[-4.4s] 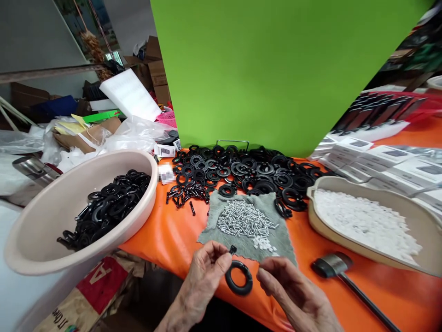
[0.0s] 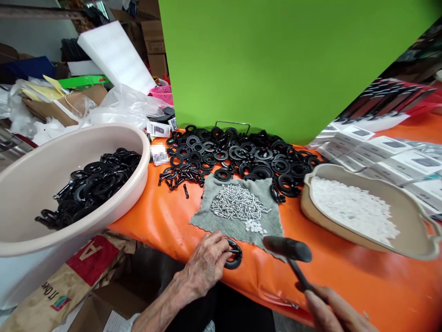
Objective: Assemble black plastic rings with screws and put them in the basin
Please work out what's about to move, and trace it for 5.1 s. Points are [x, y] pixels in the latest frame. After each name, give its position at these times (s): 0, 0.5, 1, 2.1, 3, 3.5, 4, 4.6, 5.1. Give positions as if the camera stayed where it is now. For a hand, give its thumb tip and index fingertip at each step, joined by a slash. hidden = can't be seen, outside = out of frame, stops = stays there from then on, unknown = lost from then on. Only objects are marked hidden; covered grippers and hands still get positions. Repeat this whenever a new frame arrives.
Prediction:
black plastic ring with stem: [233, 255] [232, 255] [233, 255] [227, 252] [229, 256] [230, 258] [228, 260] [225, 256] [222, 308]
black-handled mallet: hidden hidden [345, 265] [347, 274] stops
left hand: [228, 251]/[232, 260] [227, 252]/[232, 261] [226, 253]/[235, 258] [219, 249]/[226, 253] [221, 250]/[230, 244] [226, 246]/[228, 256] [224, 247]/[226, 256] [218, 246]/[220, 251] [216, 303]/[222, 303]

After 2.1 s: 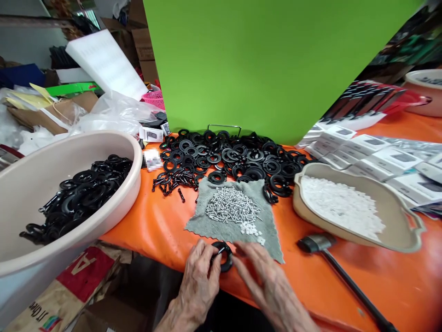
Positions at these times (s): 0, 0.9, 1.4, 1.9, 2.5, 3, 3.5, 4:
black plastic ring with stem: [222, 256] [224, 261] [225, 264] [223, 266] [220, 261] [218, 317] outside outside
left hand: [215, 255]/[222, 257] [216, 255]/[226, 248] [220, 251]/[223, 262] [218, 253]/[220, 261] [212, 252]/[215, 257] [211, 312]/[218, 312] outside outside
right hand: [241, 253]/[235, 239] [230, 254]/[221, 253] [261, 218]/[255, 218] [246, 243]/[241, 241] [231, 267]/[229, 241] outside/[220, 290] outside/[212, 329] outside

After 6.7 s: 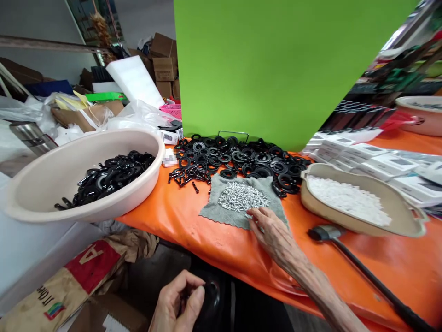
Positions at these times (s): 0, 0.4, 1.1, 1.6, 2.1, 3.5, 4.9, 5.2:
black plastic ring with stem: [209, 297] [204, 294] [234, 262] [246, 238] [243, 231] [233, 246] [226, 243] [226, 243]
small silver screw: hidden hidden [255, 236] hidden hidden hidden [235, 234] [232, 233]
left hand: [203, 285]/[205, 295] [199, 282]/[203, 292] [231, 251]/[228, 261] [247, 226]/[241, 237] [245, 221]/[243, 227] [231, 239]/[234, 243] [223, 234]/[225, 241] [222, 236]/[224, 240]
right hand: [251, 217]/[247, 218] [247, 220]/[247, 226] [259, 238]/[255, 237] [261, 214]/[253, 214] [253, 233]/[247, 218] [240, 260]/[236, 233] [242, 234]/[241, 243] [237, 232]/[238, 242]

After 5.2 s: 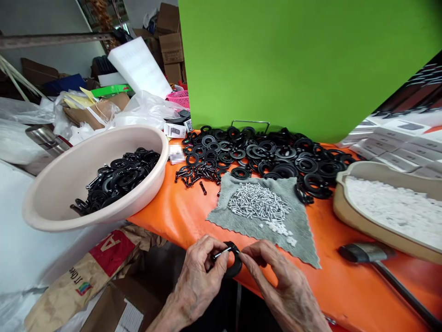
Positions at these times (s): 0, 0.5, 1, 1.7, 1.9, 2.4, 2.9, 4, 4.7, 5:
black plastic ring with stem: [232, 260] [228, 256] [245, 254] [259, 308] [258, 323] [267, 328] [270, 318] [262, 286] [260, 299] [260, 299]
left hand: [227, 252]/[230, 255] [225, 253]/[231, 256] [240, 244]/[243, 245] [254, 308]/[255, 303] [251, 326]/outside [258, 318]/outside [259, 304]/[265, 322] [247, 269]/[254, 275] [245, 281]/[260, 287] [246, 286]/[262, 290]
right hand: [244, 253]/[244, 263] [243, 260]/[238, 263] [258, 256]/[252, 226] outside/[251, 265] outside/[251, 286] outside/[255, 292] outside/[258, 289] [265, 303]/[260, 266] [263, 316]/[256, 278] [258, 318]/[254, 275]

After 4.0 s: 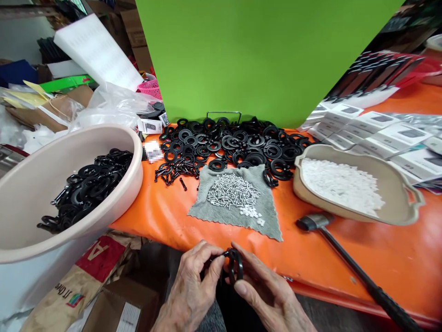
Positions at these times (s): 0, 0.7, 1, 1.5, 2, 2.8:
black plastic ring with stem: [234, 267] [234, 278] [233, 278] [220, 260] [212, 249] [213, 240]
left hand: [222, 256]/[229, 260] [220, 267]/[232, 269] [222, 270]/[234, 271] [216, 250]/[218, 254] [207, 235]/[209, 241] [211, 226]/[211, 237]
right hand: [236, 282]/[233, 250] [237, 291]/[232, 260] [233, 294]/[230, 258] [254, 250]/[246, 234] [256, 209]/[252, 211] [253, 213]/[255, 219]

